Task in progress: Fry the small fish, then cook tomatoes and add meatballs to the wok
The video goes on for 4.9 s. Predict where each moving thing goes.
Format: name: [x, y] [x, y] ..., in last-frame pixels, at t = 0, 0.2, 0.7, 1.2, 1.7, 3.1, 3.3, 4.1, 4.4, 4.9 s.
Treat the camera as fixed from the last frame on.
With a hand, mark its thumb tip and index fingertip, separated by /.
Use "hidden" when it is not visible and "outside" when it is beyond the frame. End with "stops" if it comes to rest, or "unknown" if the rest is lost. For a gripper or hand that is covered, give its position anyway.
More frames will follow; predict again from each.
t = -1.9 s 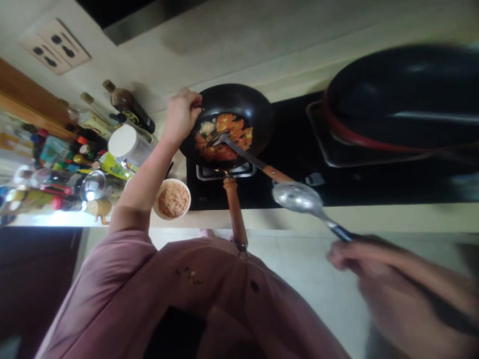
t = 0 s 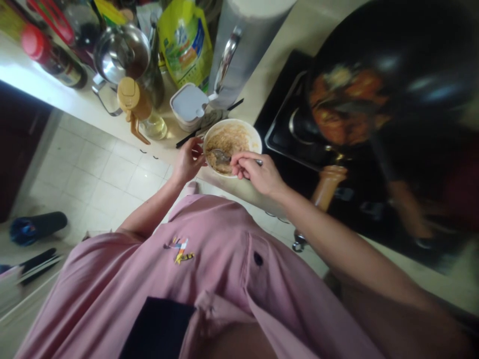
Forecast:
metal spoon with black handle: [236, 160] [234, 156] [237, 154] [265, 145] [256, 161] hidden hidden hidden hidden hidden
metal spatula with wooden handle: [382, 160] [382, 160] [382, 160] [382, 160] [382, 160] [382, 160] [382, 160] outside outside outside
pale minced meatball: hidden hidden hidden [227, 138] [228, 146] [219, 139] [226, 133] [402, 47] [372, 58] [348, 74]
left hand: [205, 158]/[203, 144] [206, 158]/[203, 144] [204, 156]/[201, 142] [219, 156]/[222, 130] [245, 152]/[239, 139] [227, 146]/[223, 143] [231, 139]/[231, 137] [373, 58]/[371, 66] [350, 65]/[340, 76] [329, 73]/[325, 75]
right hand: [237, 161]/[232, 167] [244, 153]/[240, 156] [243, 154]/[239, 157] [290, 147]/[283, 148] [263, 178]/[251, 182] unknown

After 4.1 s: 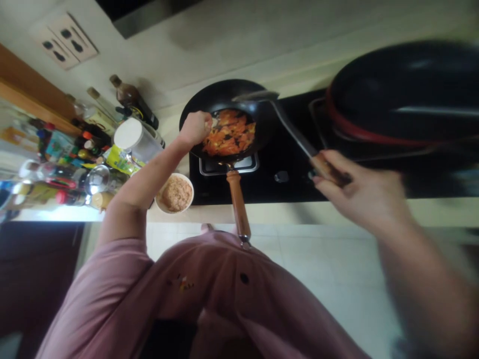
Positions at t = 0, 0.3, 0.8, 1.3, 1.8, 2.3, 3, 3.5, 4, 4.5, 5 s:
metal spoon with black handle: hidden hidden hidden hidden hidden hidden hidden hidden [218, 195] [183, 200] [178, 210]
metal spatula with wooden handle: [298, 139] [322, 143] [319, 149] [282, 147] [282, 153] [281, 145] [404, 115] [398, 133] stops
pale minced meatball: [209, 123] [212, 125] [208, 135] [205, 144] stops
left hand: [206, 128]/[211, 129] [208, 130]/[211, 133] [203, 136]/[206, 135] [191, 153]/[194, 151] [162, 201]/[165, 199] [175, 196]/[176, 194] [173, 198]/[174, 197] [174, 199]/[175, 197] [165, 202]/[169, 198] [174, 213]/[171, 206] [175, 212]/[172, 206]
right hand: [316, 177]/[322, 154] [339, 191]/[347, 165] [340, 194]/[343, 168] [302, 178]/[301, 159] [292, 187]/[302, 168] [301, 187]/[307, 166] [389, 145]/[409, 140] unknown

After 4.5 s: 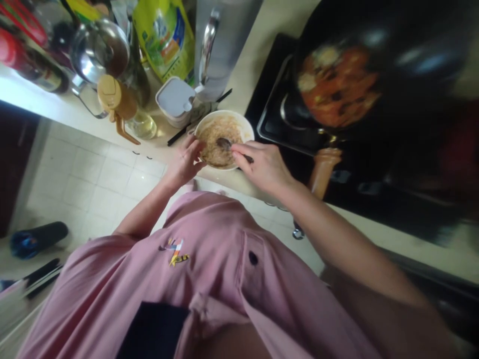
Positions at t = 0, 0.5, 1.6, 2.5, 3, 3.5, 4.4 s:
metal spoon with black handle: [237, 151] [224, 161] [238, 146] [232, 146] [262, 133] [242, 142] [282, 135]
pale minced meatball: hidden hidden hidden hidden [223, 136] [222, 134] [212, 133]
left hand: [206, 161]/[206, 150] [210, 161]/[208, 151] [202, 160]/[205, 146] [198, 159]/[200, 143] [205, 150]/[213, 125] [226, 148]/[221, 129] [230, 139]/[220, 131]
right hand: [234, 153]/[227, 156] [224, 164]/[218, 166] [241, 132]/[237, 144] [228, 135]/[227, 146] [269, 117]/[261, 131] [244, 153]/[235, 159] [293, 144]/[271, 141]

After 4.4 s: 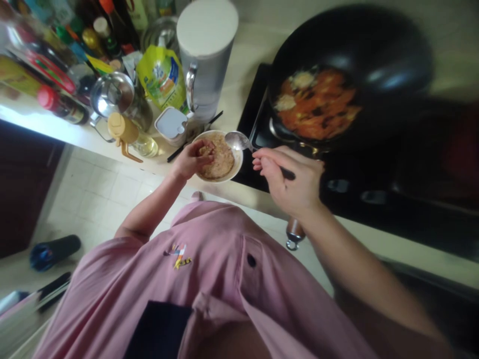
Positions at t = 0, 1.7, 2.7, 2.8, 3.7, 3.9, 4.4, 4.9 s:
metal spoon with black handle: [256, 153] outside [219, 161] [222, 156] [213, 165] [219, 165] stops
pale minced meatball: [204, 151] [309, 94] stops
left hand: [219, 156]/[211, 149] [351, 51]/[366, 44] [195, 173]/[196, 167] stops
right hand: [265, 160]/[248, 158] outside [220, 161]/[213, 163] [220, 161]/[212, 161] [213, 167]/[207, 168] [222, 165]/[214, 167] [224, 173]/[215, 176] [223, 164]/[219, 166]

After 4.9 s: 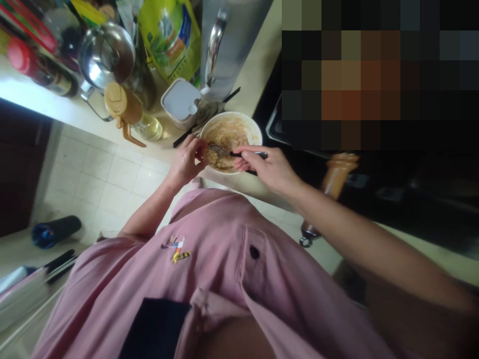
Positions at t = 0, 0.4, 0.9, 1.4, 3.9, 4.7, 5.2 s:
metal spoon with black handle: [235, 154] [236, 151] [260, 143] [261, 148] hidden [276, 151] [223, 146]
pale minced meatball: hidden hidden [221, 141] [235, 136] [329, 76] [328, 103] [328, 103]
left hand: [204, 160]/[205, 152] [204, 158]/[204, 143] [216, 155]/[220, 121] [243, 151]/[232, 131] [345, 79]/[333, 85] [215, 141]/[219, 139] [204, 159]/[204, 151]
right hand: [238, 152]/[233, 153] [250, 146]/[244, 146] [275, 137]/[270, 139] [261, 163]/[247, 163] unknown

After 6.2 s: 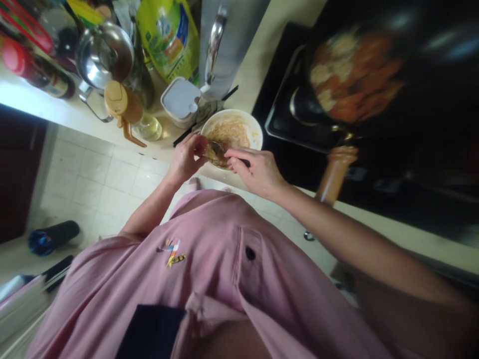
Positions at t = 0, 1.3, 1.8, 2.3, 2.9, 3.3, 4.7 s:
metal spoon with black handle: [228, 157] [261, 147] [252, 141] [232, 144] [265, 136] [226, 151] [355, 145]
pale minced meatball: hidden [226, 135] [203, 136] [195, 143] [197, 133] [196, 144] [220, 131]
left hand: [205, 157]/[206, 150] [237, 150]/[233, 127] [220, 144]/[210, 137] [204, 152]/[201, 142] [206, 144]/[205, 131] [206, 152]/[203, 140] [237, 132]/[224, 131]
right hand: [232, 159]/[221, 159] [270, 152]/[255, 151] [258, 142]/[243, 142] [236, 142]/[227, 144] [275, 132]/[267, 135] [227, 151]/[219, 153] [383, 171]/[348, 158]

